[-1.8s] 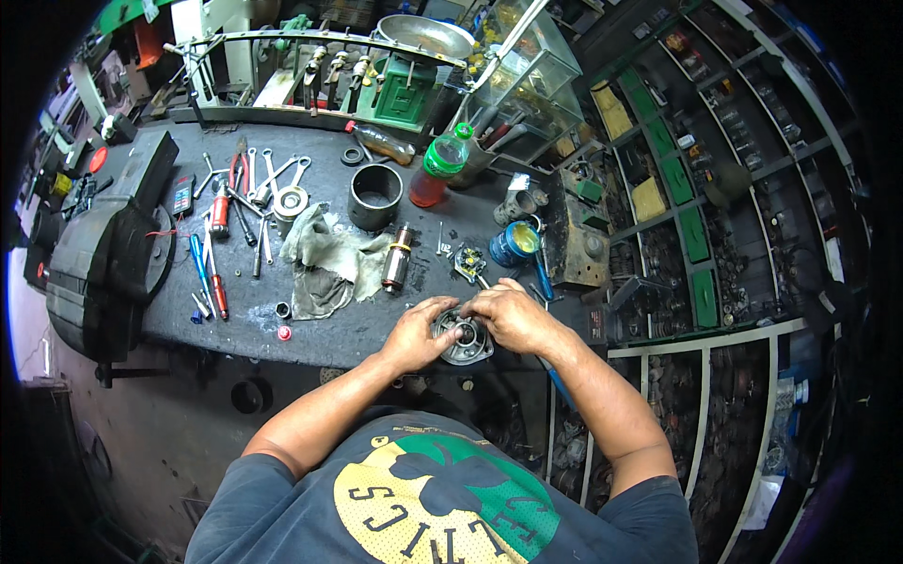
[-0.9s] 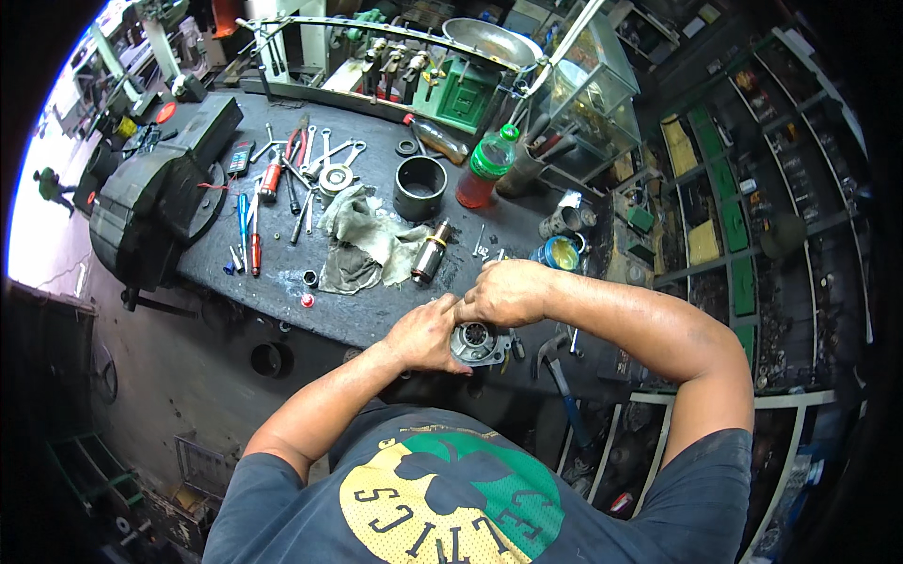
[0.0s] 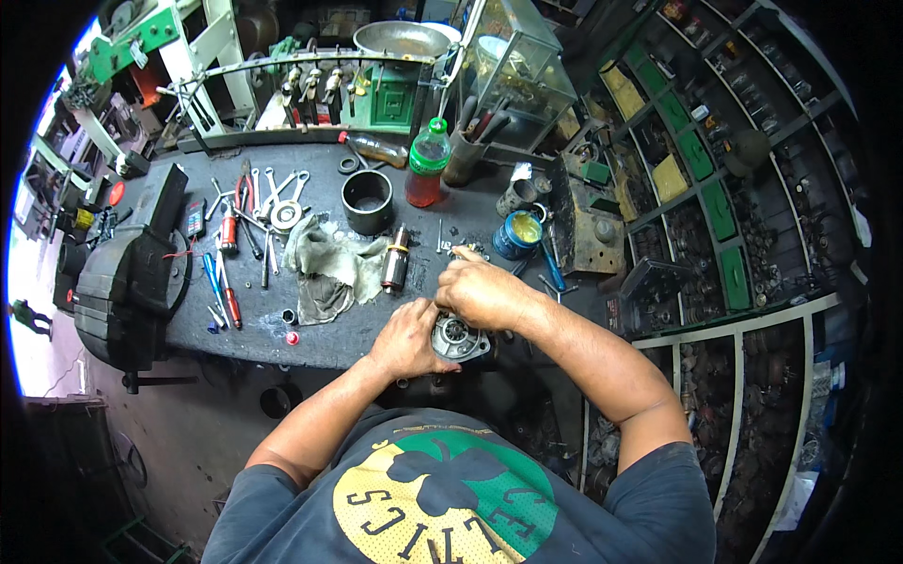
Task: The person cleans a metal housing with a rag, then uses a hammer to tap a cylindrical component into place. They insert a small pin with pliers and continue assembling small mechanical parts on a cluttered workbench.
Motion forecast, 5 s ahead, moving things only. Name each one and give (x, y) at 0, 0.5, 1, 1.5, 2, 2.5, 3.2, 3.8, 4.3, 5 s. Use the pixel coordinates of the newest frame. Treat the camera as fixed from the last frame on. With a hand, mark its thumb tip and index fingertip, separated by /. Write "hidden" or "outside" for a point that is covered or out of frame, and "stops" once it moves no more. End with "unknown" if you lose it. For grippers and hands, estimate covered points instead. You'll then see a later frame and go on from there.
silver metal housing: (459, 337) (450, 332) (438, 323) (449, 321) (458, 326) (444, 318) stops
left hand: (454, 368)/(439, 307) (451, 359)/(448, 329) (459, 351)/(457, 333) (465, 347)/(466, 331) (462, 347)/(465, 337) (463, 349)/(468, 331) (466, 353)/(465, 328) (459, 348)/(463, 330) (458, 347)/(457, 329) (463, 349)/(464, 334)
right hand: (456, 308)/(447, 304) (487, 342)/(477, 337) (471, 352)/(463, 344) (474, 350)/(459, 332) (501, 273)/(496, 257) (471, 358)/(455, 342) (468, 350)/(469, 336) stops

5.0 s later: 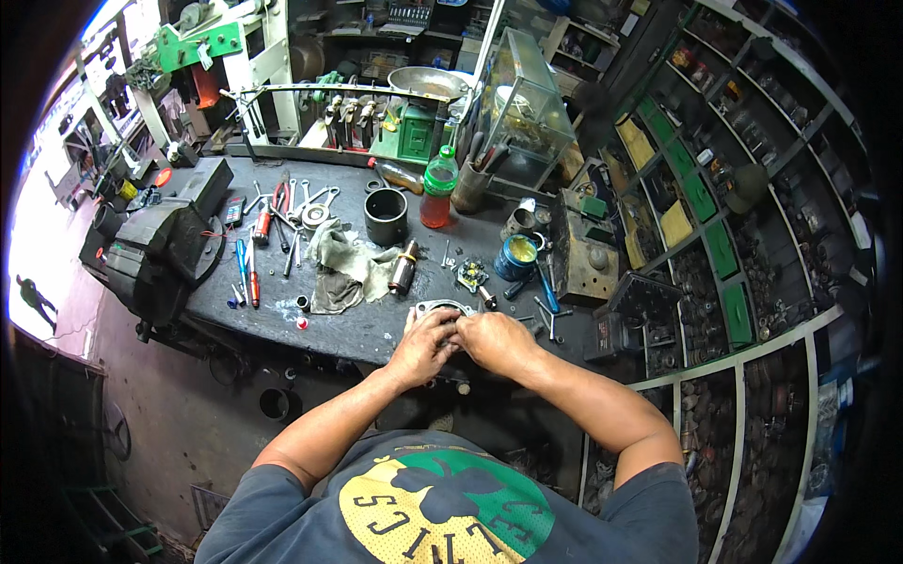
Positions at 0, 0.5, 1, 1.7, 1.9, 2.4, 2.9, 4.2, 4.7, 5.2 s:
silver metal housing: (443, 316) (443, 317) (443, 320) (460, 325) (449, 325) (448, 324) (448, 322) (469, 319) (473, 321) (457, 319)
small T-handle socket wrench: (523, 319) (523, 319) (523, 319) (511, 323) (496, 323) (468, 325) (461, 326) (488, 359) (448, 309) (457, 307)
left hand: (456, 347)/(458, 333) (457, 348)/(460, 328) (455, 345)/(451, 334) (454, 347)/(454, 334) (446, 347)/(445, 335) (456, 347)/(457, 334) (460, 346)/(462, 332) (476, 346)/(479, 326) (479, 345)/(477, 329) (473, 347)/(469, 328)
right hand: (454, 344)/(464, 333) (450, 337)/(458, 330) (462, 338)/(464, 333) (519, 310)/(517, 305) (503, 323)/(495, 318) (474, 335)/(461, 320) (472, 342)/(461, 333) (499, 346)/(477, 339) (495, 304)/(456, 293) (484, 329)/(465, 317)

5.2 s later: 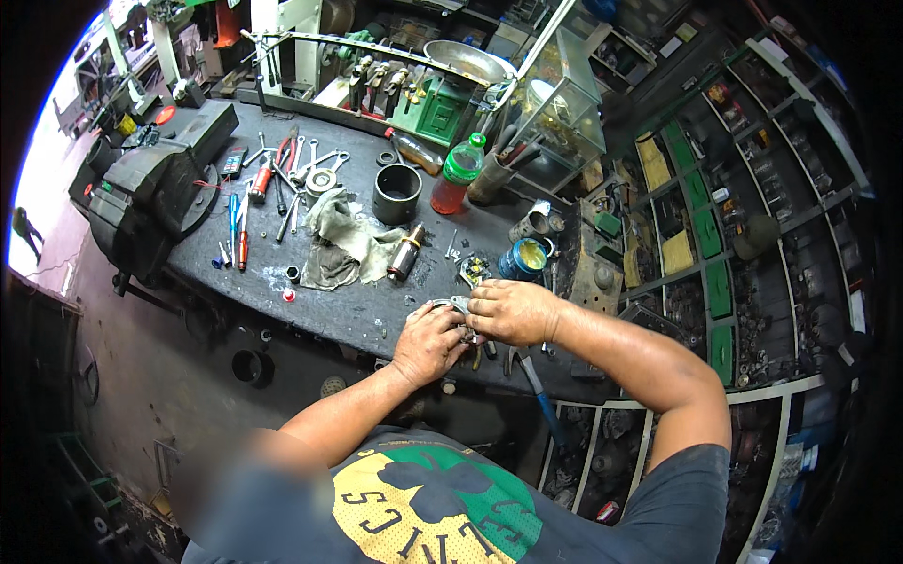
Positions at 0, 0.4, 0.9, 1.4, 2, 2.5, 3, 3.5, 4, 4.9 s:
silver metal housing: (454, 317) (453, 335) (456, 332) (457, 327) (454, 328) (445, 329) (424, 314) (444, 318) (492, 352) (509, 323)
black hollow metal cylinder: (397, 193) (397, 193) (397, 193) (397, 193) (397, 193) (397, 193) (397, 193) (397, 193) (395, 190) (460, 311)
small T-handle socket wrench: (460, 309) hidden hidden hidden hidden hidden (487, 238) stops
left hand: (466, 349)/(466, 328) (453, 355)/(458, 299) (452, 355)/(457, 301) (449, 356)/(460, 301) (448, 356)/(458, 301) (439, 362)/(448, 299) (424, 336)/(411, 286) (423, 278)/(447, 318) (398, 218)/(375, 204) (450, 347)/(449, 303)
right hand: (483, 334)/(465, 318) (465, 343)/(476, 333) (462, 332)/(475, 334) (460, 334)/(473, 338) (457, 352)/(459, 348) (481, 256)/(478, 245) (453, 273)/(459, 239) (480, 298)/(466, 289) (533, 362)/(521, 350) (550, 319)/(539, 308)

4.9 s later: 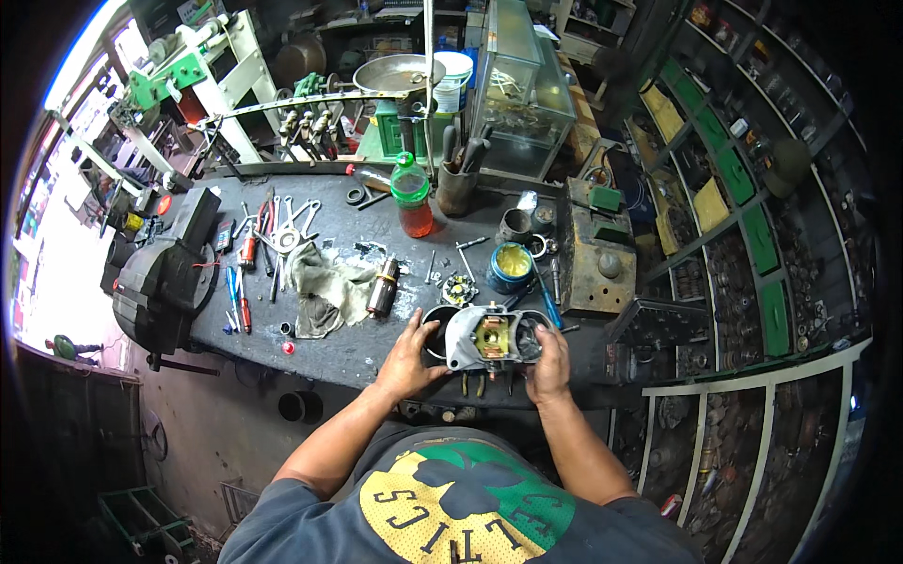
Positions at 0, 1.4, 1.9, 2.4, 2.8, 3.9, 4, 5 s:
silver metal housing: (492, 340) (460, 325) (460, 325) (487, 322) (471, 330) (469, 335) (477, 325) (458, 329)
large gray-green rag: (332, 279) (297, 252) (510, 262) (494, 262) (457, 318) (476, 287) (517, 216) (456, 340)
left hand: (444, 370)/(434, 326) (281, 242)/(283, 239) (419, 347)/(400, 279) (471, 350)/(449, 287) (469, 351)/(447, 286) (459, 347)/(435, 290) stops
right hand: (539, 329)/(525, 318) (541, 296)/(556, 264) (507, 250)/(503, 239) (505, 226)/(500, 246) (457, 311)/(477, 292) (525, 257)/(524, 245) (561, 230)/(560, 225) (454, 316)/(451, 290)

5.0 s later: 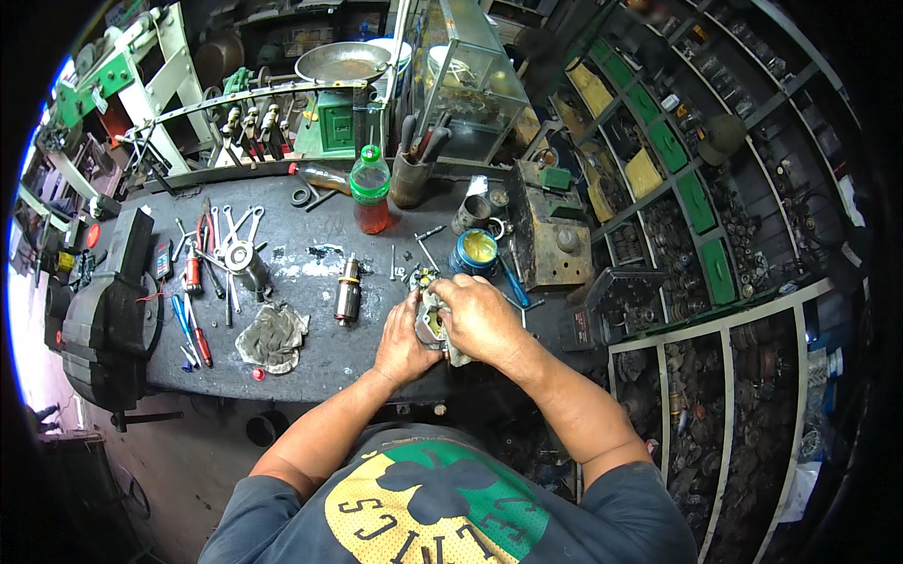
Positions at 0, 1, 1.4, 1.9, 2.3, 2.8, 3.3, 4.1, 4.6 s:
large gray-green rag: (454, 338) (437, 309) (475, 254) (520, 250) (396, 382) (310, 368) (318, 351) (335, 356) (335, 356)
blue-handled file: (515, 285) (515, 285) (515, 285) (515, 285) (515, 285) (505, 274) (494, 307) (519, 305) (519, 305)
thin metal pick: hidden hidden hidden hidden hidden hidden hidden (531, 278) (522, 358)
left hand: (443, 348)/(412, 287) (443, 346)/(427, 302) (441, 339)/(406, 284) (431, 373)/(385, 300) (274, 352)/(302, 326) (301, 357)/(267, 335) (323, 382)/(293, 345) (362, 384)/(350, 354) (468, 360)/(466, 345)
right hand: (442, 314)/(435, 288) (439, 313)/(424, 290) (494, 251)/(484, 219) (522, 300)/(512, 268) (442, 471)/(397, 405) (505, 294)/(513, 293) (491, 299)/(502, 305) (540, 264)/(536, 262) (482, 363)/(485, 356)

